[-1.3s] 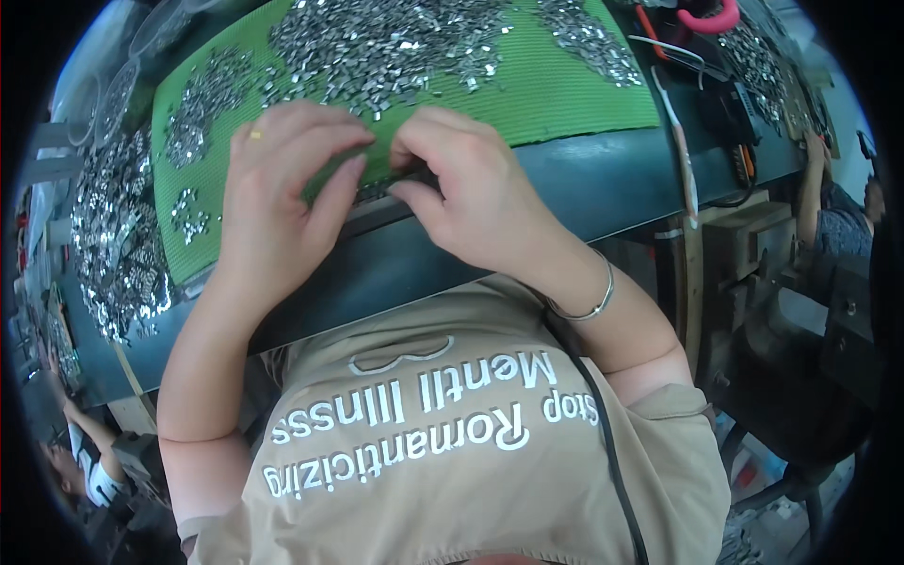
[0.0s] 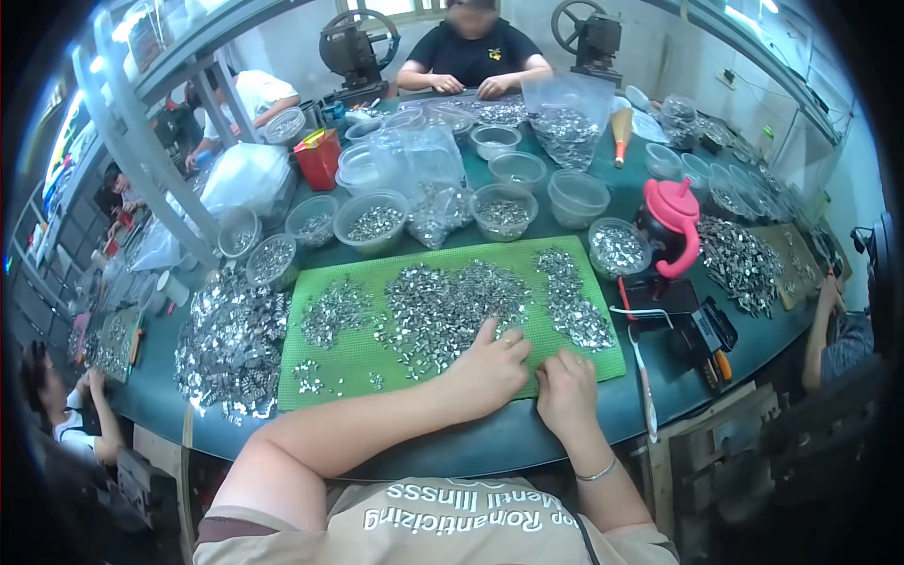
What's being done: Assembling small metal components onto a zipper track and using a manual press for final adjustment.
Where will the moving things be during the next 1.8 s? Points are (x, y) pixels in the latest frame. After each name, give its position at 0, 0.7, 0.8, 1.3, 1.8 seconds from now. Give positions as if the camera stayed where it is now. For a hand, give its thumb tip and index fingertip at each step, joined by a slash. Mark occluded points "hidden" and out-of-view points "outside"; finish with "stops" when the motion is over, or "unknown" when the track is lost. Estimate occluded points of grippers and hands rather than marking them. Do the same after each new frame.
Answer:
small silver metal component: hidden (456, 375) (432, 401) (440, 413) hidden
left hand: (514, 382)/(507, 377) (454, 379)/(453, 370) (421, 405)/(419, 398) (424, 421)/(432, 412) (438, 414)/(438, 398)
right hand: (540, 375)/(545, 376) (554, 366)/(555, 367) (540, 366)/(539, 365) (461, 416)/(456, 410) (565, 348)/(564, 331)

